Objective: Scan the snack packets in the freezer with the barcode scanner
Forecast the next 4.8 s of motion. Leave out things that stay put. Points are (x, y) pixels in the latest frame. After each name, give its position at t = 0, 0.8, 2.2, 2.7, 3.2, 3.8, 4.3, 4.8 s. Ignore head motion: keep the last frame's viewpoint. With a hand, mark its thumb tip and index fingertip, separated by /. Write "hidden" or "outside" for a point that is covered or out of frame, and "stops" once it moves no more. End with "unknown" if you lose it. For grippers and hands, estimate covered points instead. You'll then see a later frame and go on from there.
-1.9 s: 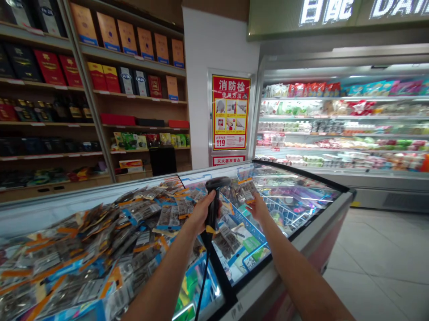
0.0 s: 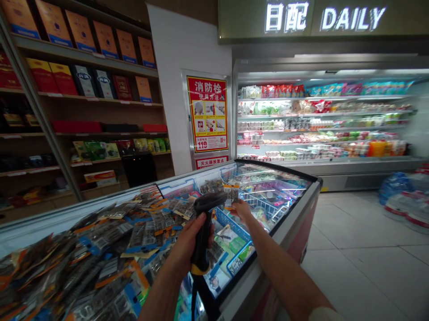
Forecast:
black and yellow barcode scanner: (204, 227) (200, 227) (200, 238) (203, 242) (203, 239) (183, 234) (174, 239) (164, 252)
clear snack packet with orange trim: (231, 196) (234, 206) (239, 207) (239, 204) (239, 203) (259, 192) (261, 196) hidden
clear snack packet with orange trim: hidden hidden hidden hidden hidden (200, 221) (195, 224) (214, 212)
left hand: (206, 213)/(211, 222) (203, 213)/(208, 222) (209, 227)/(209, 238) (210, 230)/(211, 241) (211, 229)/(212, 241) (191, 218)/(192, 233) (182, 221)/(184, 234) (173, 234)/(177, 244)
right hand: (232, 207)/(231, 201) (240, 207)/(239, 210) (246, 202)/(243, 199) (247, 193)/(245, 193) (246, 193)/(246, 193) (263, 191)/(265, 187) (199, 219)/(204, 213) (223, 203)/(221, 206)

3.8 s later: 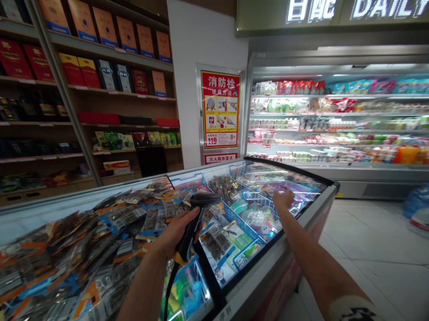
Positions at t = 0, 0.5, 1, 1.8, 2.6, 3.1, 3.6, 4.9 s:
black and yellow barcode scanner: (194, 223) (185, 226) (176, 237) (179, 237) (193, 240) (194, 240) (179, 236) (173, 232)
clear snack packet with orange trim: (210, 212) (205, 214) (225, 205) (224, 215) (239, 201) (239, 201) hidden hidden
left hand: (202, 208)/(202, 222) (193, 210)/(194, 222) (185, 221)/(188, 231) (188, 223)/(191, 232) (202, 228)/(203, 243) (203, 230)/(203, 241) (189, 223)/(190, 233) (180, 218)/(183, 231)
right hand: (274, 190)/(275, 185) (208, 211)/(212, 206) (232, 198)/(230, 201) (230, 208)/(235, 204) (245, 194)/(245, 195) (246, 192)/(244, 193) unknown

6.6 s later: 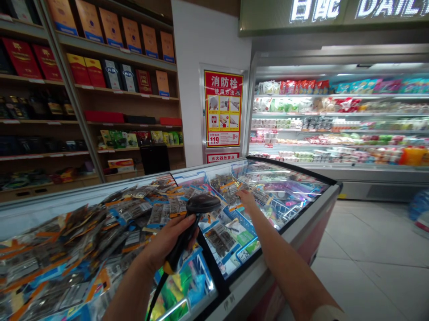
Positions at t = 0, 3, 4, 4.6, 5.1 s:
black and yellow barcode scanner: (188, 227) (192, 228) (187, 226) (200, 226) (199, 226)
clear snack packet with orange trim: (232, 194) (253, 194) hidden hidden hidden
clear snack packet with orange trim: hidden hidden (227, 200) (236, 192) (238, 192)
left hand: (197, 216)/(198, 233) (201, 216)/(200, 225) (196, 214)/(197, 229) (208, 219)/(210, 235) (207, 218)/(207, 234)
right hand: (235, 193)/(234, 190) (261, 192)/(261, 190) (235, 191)/(236, 193) (246, 188)/(246, 190) (249, 188)/(248, 189)

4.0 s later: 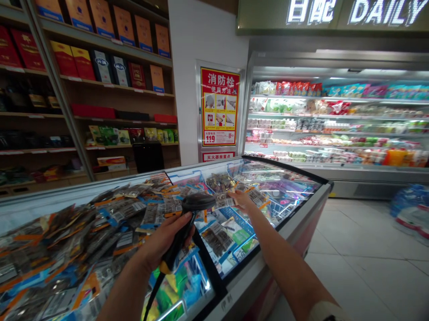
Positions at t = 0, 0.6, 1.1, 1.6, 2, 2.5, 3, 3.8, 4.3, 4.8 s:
black and yellow barcode scanner: (184, 226) (197, 226) (196, 226) (191, 228) (189, 228) (185, 227) (191, 229) (193, 230) (197, 231) (203, 234)
clear snack packet with orange trim: (224, 199) (233, 191) (235, 191) (254, 194) (257, 203) hidden hidden hidden hidden hidden
dark snack packet with blue trim: (217, 238) (217, 238) (217, 238) (217, 238) (217, 238) (223, 241) (239, 195) stops
left hand: (194, 213)/(194, 229) (206, 219)/(207, 235) (205, 218)/(204, 234) (200, 216)/(200, 232) (199, 216)/(198, 232) (193, 212)/(195, 228) (200, 216)/(199, 232) (205, 219)/(204, 234) (208, 223)/(204, 240) (214, 229)/(206, 246)
right hand: (232, 190)/(233, 192) (243, 187)/(242, 189) (245, 187)/(244, 188) (265, 190)/(266, 184) (226, 226)/(229, 222) (217, 236)/(213, 224) (244, 188)/(245, 188) (247, 187)/(246, 189) (249, 188)/(248, 188) (248, 188)/(244, 190)

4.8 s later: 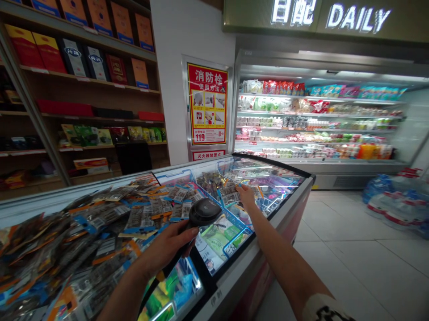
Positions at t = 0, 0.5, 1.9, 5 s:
black and yellow barcode scanner: (190, 234) (180, 229) (155, 224) (182, 226)
left hand: (201, 228)/(193, 246) (190, 221)/(188, 236) (162, 210)/(166, 226) (193, 212)/(193, 223)
right hand: (236, 186)/(233, 187) (242, 186)/(242, 183) unknown

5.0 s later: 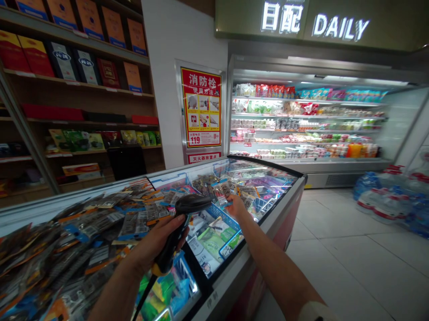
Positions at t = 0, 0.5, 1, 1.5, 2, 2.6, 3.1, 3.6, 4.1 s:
black and yellow barcode scanner: (177, 230) (172, 231) (171, 231) (177, 238) (169, 235) (119, 239) (145, 242) (157, 236) (165, 242)
dark snack packet with blue trim: hidden hidden hidden hidden hidden hidden (195, 191) (223, 195) (224, 196)
left hand: (188, 216)/(188, 227) (182, 219)/(181, 231) (181, 222)/(180, 233) (185, 231)/(185, 240) (180, 226)/(178, 239) (132, 222)/(135, 238) (160, 230)/(160, 246) (166, 228)/(167, 246) (174, 232)/(175, 250)

